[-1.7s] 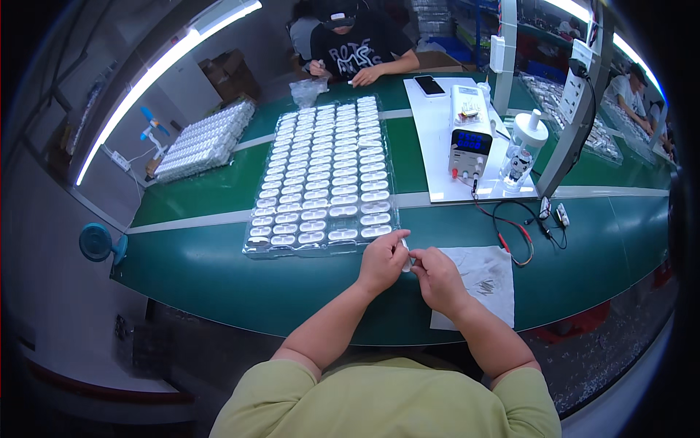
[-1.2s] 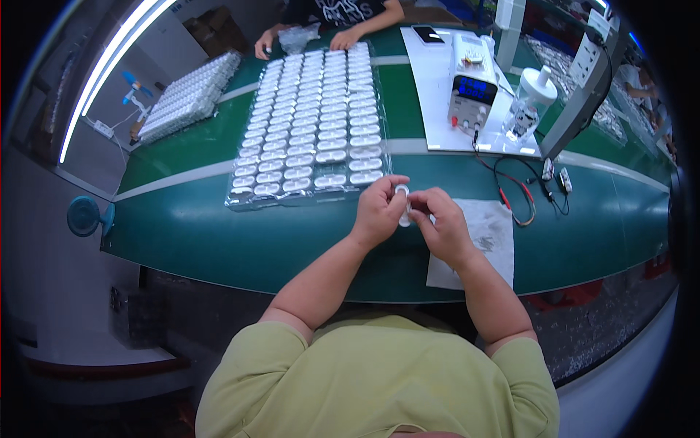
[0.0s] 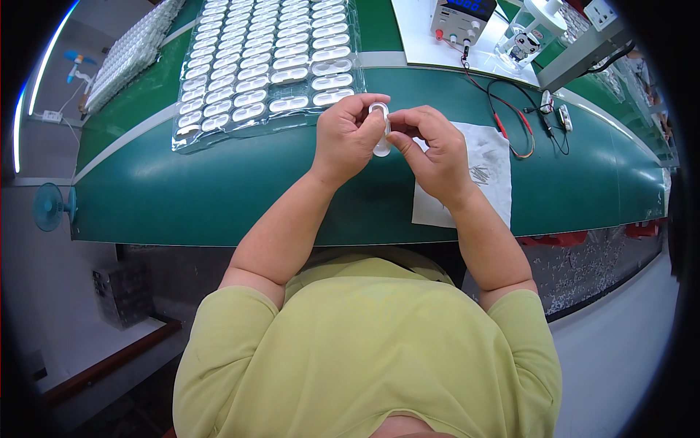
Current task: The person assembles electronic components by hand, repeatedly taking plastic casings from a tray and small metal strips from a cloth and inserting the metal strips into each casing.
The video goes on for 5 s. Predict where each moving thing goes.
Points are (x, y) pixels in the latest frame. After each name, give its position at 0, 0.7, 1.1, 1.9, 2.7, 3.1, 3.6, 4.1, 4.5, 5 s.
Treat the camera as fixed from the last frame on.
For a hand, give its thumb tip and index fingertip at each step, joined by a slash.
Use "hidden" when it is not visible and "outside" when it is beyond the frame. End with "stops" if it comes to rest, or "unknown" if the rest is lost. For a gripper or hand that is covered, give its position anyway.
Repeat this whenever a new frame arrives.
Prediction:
white oval plastic casing: (380, 128) (280, 94) (314, 86) (310, 94) stops
white oval plastic casing: (290, 74) (290, 74) (290, 74) (310, 73) (363, 134) (375, 162) (375, 151) (378, 149) (372, 128) (381, 189)
white cloth with metal strips: (464, 177) (464, 177) (464, 177) (464, 177) (464, 177) (464, 177) (464, 177) (423, 189) (414, 180) (422, 180)
left hand: (379, 108)/(386, 100) (292, 77)/(295, 69) (306, 78)/(301, 76) (317, 68)/(321, 65) (372, 117)/(377, 107) (375, 134)/(392, 126) (381, 131)/(390, 126) (400, 147)/(402, 130) (378, 120)/(385, 116) (365, 166)/(368, 164)
right hand: (393, 135)/(394, 121) (397, 99)/(397, 92) (404, 93)/(403, 87) (423, 92)/(422, 86) (396, 113)/(399, 113) (452, 173)/(450, 165) (451, 169)/(448, 163) (424, 150)/(421, 147) (426, 151)/(424, 154) (455, 193)/(451, 185)

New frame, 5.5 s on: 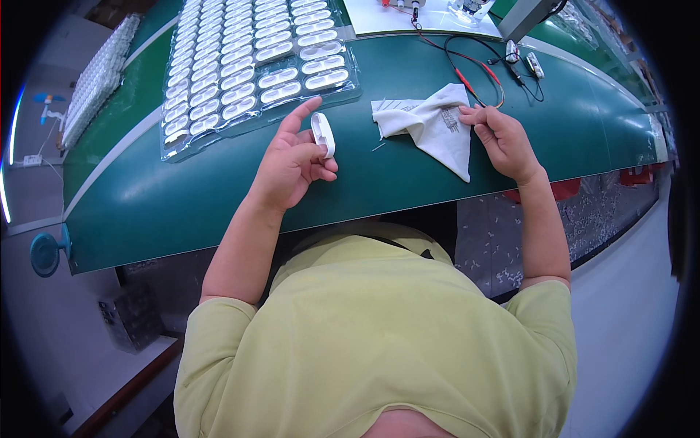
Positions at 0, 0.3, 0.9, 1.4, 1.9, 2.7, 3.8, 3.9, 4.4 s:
white oval plastic casing: (323, 136) (344, 110) (342, 118) (348, 123) (347, 125) (347, 123) (349, 125) (341, 123) (245, 88)
left hand: (324, 144)/(327, 110) (347, 116)/(342, 87) (348, 122)/(342, 94) (352, 127)/(344, 96) (350, 128)/(345, 96) (352, 128)/(350, 97) (356, 129)/(353, 97) (343, 122)/(341, 95) (253, 81)/(245, 72)
right hand: (476, 122)/(474, 123) (429, 107)/(429, 99) (368, 126)/(374, 118) (370, 134)/(372, 123) (366, 136)/(357, 116) (366, 118)/(365, 107) outside outside (415, 93)/(412, 95)

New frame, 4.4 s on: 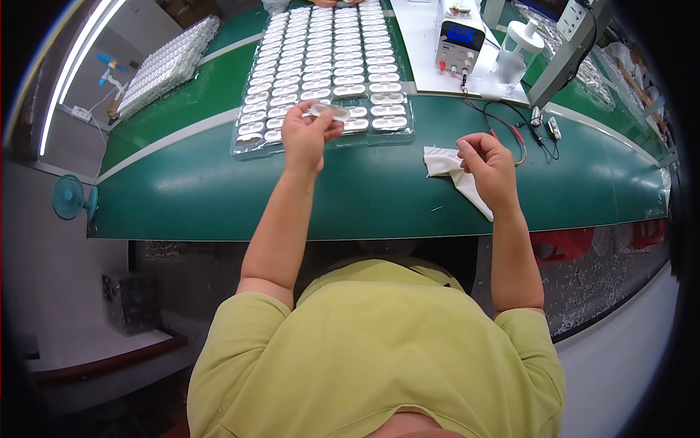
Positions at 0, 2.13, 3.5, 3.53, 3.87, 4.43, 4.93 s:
white oval plastic casing: (329, 112) (350, 101) stops
white oval plastic casing: (349, 90) (401, 131) (384, 135) (383, 135) (387, 140) stops
left hand: (333, 109)/(325, 100) (391, 131)/(403, 123) (380, 124)/(379, 115) (379, 124)/(379, 115) (384, 128)/(385, 119) stops
right hand: (459, 143)/(456, 145) (410, 121)/(405, 120) (398, 149)/(398, 133) (397, 149)/(396, 131) (396, 148)/(396, 133) (398, 144)/(400, 133) (402, 142)/(397, 126)

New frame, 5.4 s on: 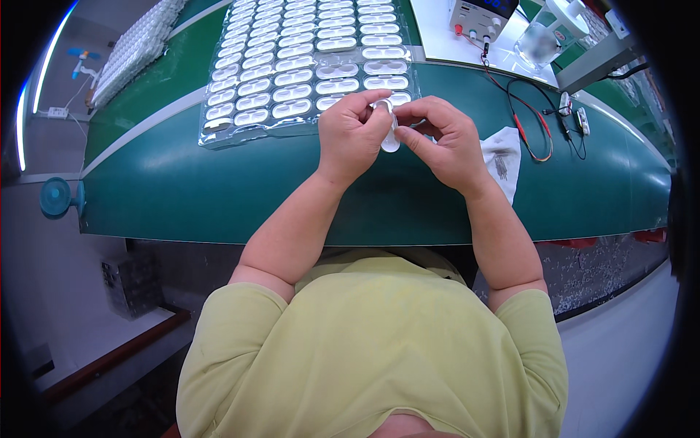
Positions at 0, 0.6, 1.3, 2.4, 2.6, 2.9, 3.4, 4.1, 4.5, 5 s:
white oval plastic casing: (388, 126) (328, 51) (336, 55) stops
white cloth with metal strips: (493, 161) (493, 161) (493, 161) (494, 155) (493, 151) (491, 151) (504, 163) (498, 179) (495, 183) (481, 170)
thin metal strip: hidden hidden hidden hidden hidden (442, 151) (420, 168) (457, 155) (464, 140) hidden
left hand: (382, 106)/(387, 93) (313, 42)/(311, 42) (415, 153)/(414, 143) (432, 156)/(425, 141) (435, 156)/(429, 140) (437, 149)/(431, 142) (411, 164)/(406, 162) (445, 151)/(442, 149) (462, 149)/(463, 139) (427, 173)/(437, 143)
right hand: (402, 132)/(398, 114) (428, 96)/(428, 75) (524, 153)/(524, 149) (476, 154)/(481, 152) (477, 147)/(483, 145) (475, 149)/(481, 147) (474, 188)/(478, 178) (431, 239)/(445, 210) (464, 223)/(466, 212) (485, 174)/(486, 170)

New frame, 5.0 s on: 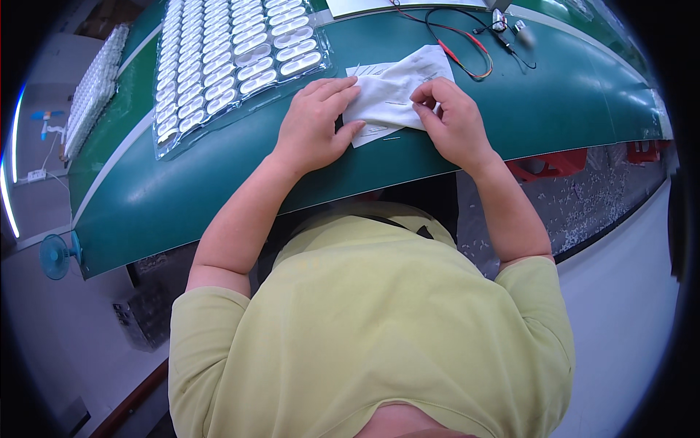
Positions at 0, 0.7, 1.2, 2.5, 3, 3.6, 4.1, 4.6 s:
white oval plastic casing: (248, 33) (248, 33) (248, 33) (253, 25) (301, 81) stops
white cloth with metal strips: (400, 95) (393, 90) (393, 89) (350, 77) stops
left hand: (359, 121)/(360, 88) (366, 120)/(369, 94) (364, 119)/(368, 93) (238, 30)/(236, 27) (294, 68)/(302, 59) (292, 67)/(292, 61) (293, 70)/(289, 64) (292, 73)/(288, 66)
right hand: (420, 104)/(419, 99) (411, 98)/(406, 94) (401, 136)/(398, 128) (357, 31)/(350, 33) (318, 82)/(308, 77) (317, 90)/(328, 77) (318, 94)/(313, 76) (312, 94)/(300, 73)

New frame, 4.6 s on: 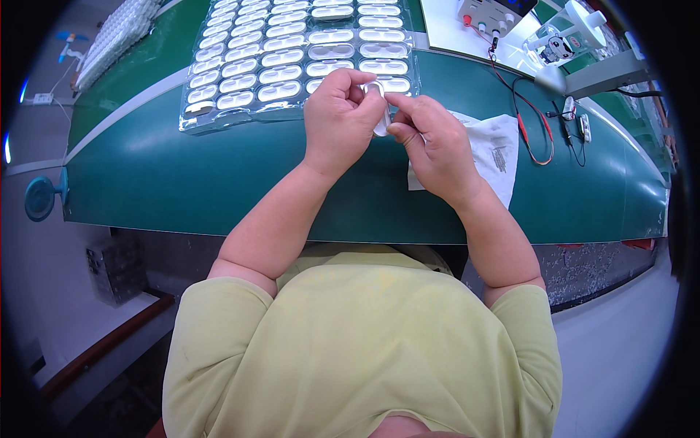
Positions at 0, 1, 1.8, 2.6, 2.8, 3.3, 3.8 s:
left hand: (374, 92)/(370, 81) (379, 94)/(375, 87) (379, 93)/(375, 86) (380, 93)/(376, 85) (381, 94)/(377, 86) (386, 94)/(383, 87) (384, 94)/(383, 87)
right hand: (392, 128)/(389, 101) (398, 127)/(406, 126) (398, 127)/(407, 121) (401, 124)/(407, 125) (401, 124)/(408, 123) (407, 120)/(405, 102) (403, 120)/(397, 101)

